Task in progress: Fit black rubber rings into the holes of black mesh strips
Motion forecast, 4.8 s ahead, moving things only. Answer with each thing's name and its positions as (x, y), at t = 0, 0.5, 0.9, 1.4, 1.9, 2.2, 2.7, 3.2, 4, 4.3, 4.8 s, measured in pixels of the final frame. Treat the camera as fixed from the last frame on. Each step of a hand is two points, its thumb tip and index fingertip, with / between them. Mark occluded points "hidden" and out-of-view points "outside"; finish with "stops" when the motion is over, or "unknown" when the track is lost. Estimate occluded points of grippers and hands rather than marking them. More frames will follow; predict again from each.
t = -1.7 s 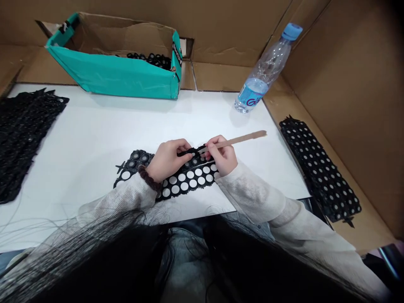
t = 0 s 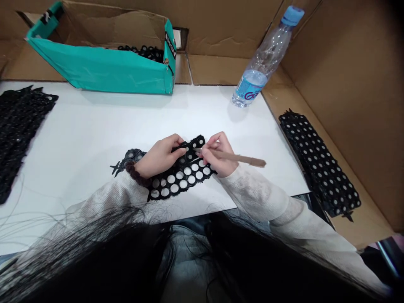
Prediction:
black perforated rubber strip: (167, 175) (167, 178) (166, 178) (154, 176) (164, 176) (153, 175) (149, 169) stops
brown-handled craft knife: (232, 157) (233, 161) (224, 166) (237, 156) (218, 155) (213, 158) (224, 158) (238, 158) (238, 162) (235, 163) (246, 168)
left hand: (188, 150)/(185, 149) (191, 155)/(183, 158) (190, 157)/(181, 158) (173, 165)/(169, 163) (163, 162)/(159, 160) (141, 164)/(134, 163) (193, 149)/(193, 147) (193, 148)/(192, 145) (193, 148)/(193, 146) (192, 149)/(194, 147) (194, 151)/(194, 146)
right hand: (203, 146)/(211, 146) (201, 154)/(209, 155) (195, 158)/(202, 159) (217, 133)/(211, 136) (207, 144)/(216, 140) (203, 147)/(210, 144) (222, 140)/(215, 130) (207, 149)/(214, 152) (207, 152)/(213, 155) (204, 152)/(209, 155) (215, 155)/(221, 158)

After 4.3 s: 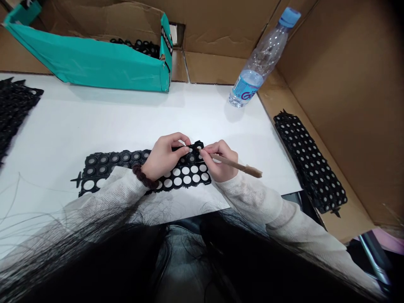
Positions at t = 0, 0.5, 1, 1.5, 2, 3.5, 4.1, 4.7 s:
brown-handled craft knife: (232, 163) (242, 168) (234, 178) (220, 175) (246, 173) (243, 178) (238, 181) (223, 176)
left hand: (190, 149)/(191, 147) (191, 151)/(191, 146) (193, 155)/(185, 158) (195, 156)/(185, 160) (197, 151)/(195, 151) (199, 162)/(193, 157) (199, 158)/(193, 156) (201, 158)/(198, 158)
right hand: (202, 152)/(206, 155) (212, 155)/(218, 158) (205, 164)/(211, 168) (199, 162)/(202, 166) (216, 156)/(223, 160) (215, 163)/(222, 167) (211, 164)/(217, 170) (204, 161)/(207, 166)

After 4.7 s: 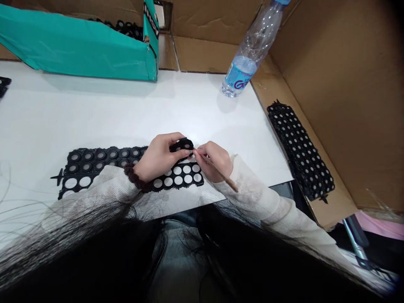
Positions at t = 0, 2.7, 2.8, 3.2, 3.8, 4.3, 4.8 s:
black perforated rubber strip: (133, 168) (157, 166) (157, 166) (157, 166) (156, 167) (157, 154) (117, 136)
brown-handled craft knife: (217, 169) (234, 143) stops

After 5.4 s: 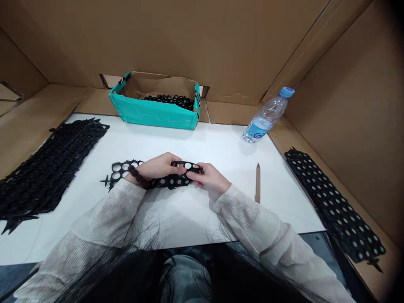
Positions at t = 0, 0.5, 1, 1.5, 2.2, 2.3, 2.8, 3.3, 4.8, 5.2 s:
handful of black rubber rings: hidden hidden hidden (204, 160) (199, 166) (205, 160) hidden hidden hidden (201, 168)
left hand: (187, 171)/(180, 175) (186, 171)/(179, 174) (189, 171)/(190, 170) (189, 169)/(182, 172) (189, 173)/(186, 173) (188, 171)/(184, 172) (188, 167)/(186, 172) (189, 174)/(187, 174) (187, 176)/(185, 176) (188, 173)/(183, 173)
right hand: (186, 174)/(192, 175) (196, 177)/(194, 173) (197, 171)/(198, 165) (203, 163)/(201, 160) (197, 164)/(197, 164) (203, 160)/(202, 160) (203, 164)/(197, 162) (197, 175)/(189, 171) (189, 178)/(189, 172) (199, 167)/(197, 166)

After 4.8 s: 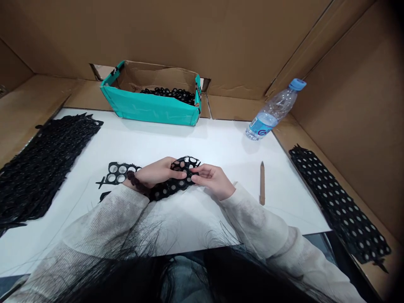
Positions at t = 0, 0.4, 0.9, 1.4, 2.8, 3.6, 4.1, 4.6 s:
handful of black rubber rings: hidden (203, 168) (216, 159) hidden hidden hidden hidden hidden
left hand: (189, 177)/(186, 177) (190, 173)/(184, 173) (186, 177)/(185, 175) (187, 179)/(187, 179) (187, 182)/(189, 179) (178, 180)/(171, 181) (180, 182)/(180, 181) (177, 174)/(180, 173)
right hand: (190, 179)/(190, 172) (201, 167)/(199, 165) (218, 155)/(218, 157) (186, 177)/(185, 172) (190, 174)/(192, 177) (188, 179)/(181, 177) (182, 176)/(184, 174) unknown

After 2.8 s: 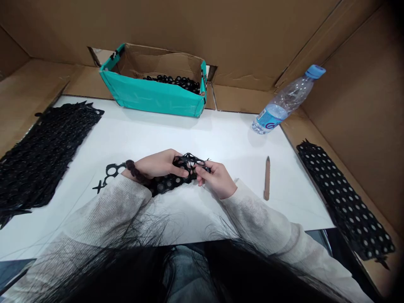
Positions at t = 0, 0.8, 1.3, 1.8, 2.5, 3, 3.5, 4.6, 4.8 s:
small black rubber ring: hidden hidden hidden hidden hidden hidden hidden (217, 149) (210, 155)
left hand: (190, 175)/(192, 172) (182, 173)/(174, 173) (183, 175)/(183, 174) (181, 167)/(183, 166) (187, 172)/(187, 171) (184, 164)/(183, 166) (177, 173)/(177, 169) (177, 176)/(179, 172) (180, 174)/(179, 176)
right hand: (194, 167)/(195, 170) (192, 171)/(185, 170) (185, 169)/(187, 167) unknown

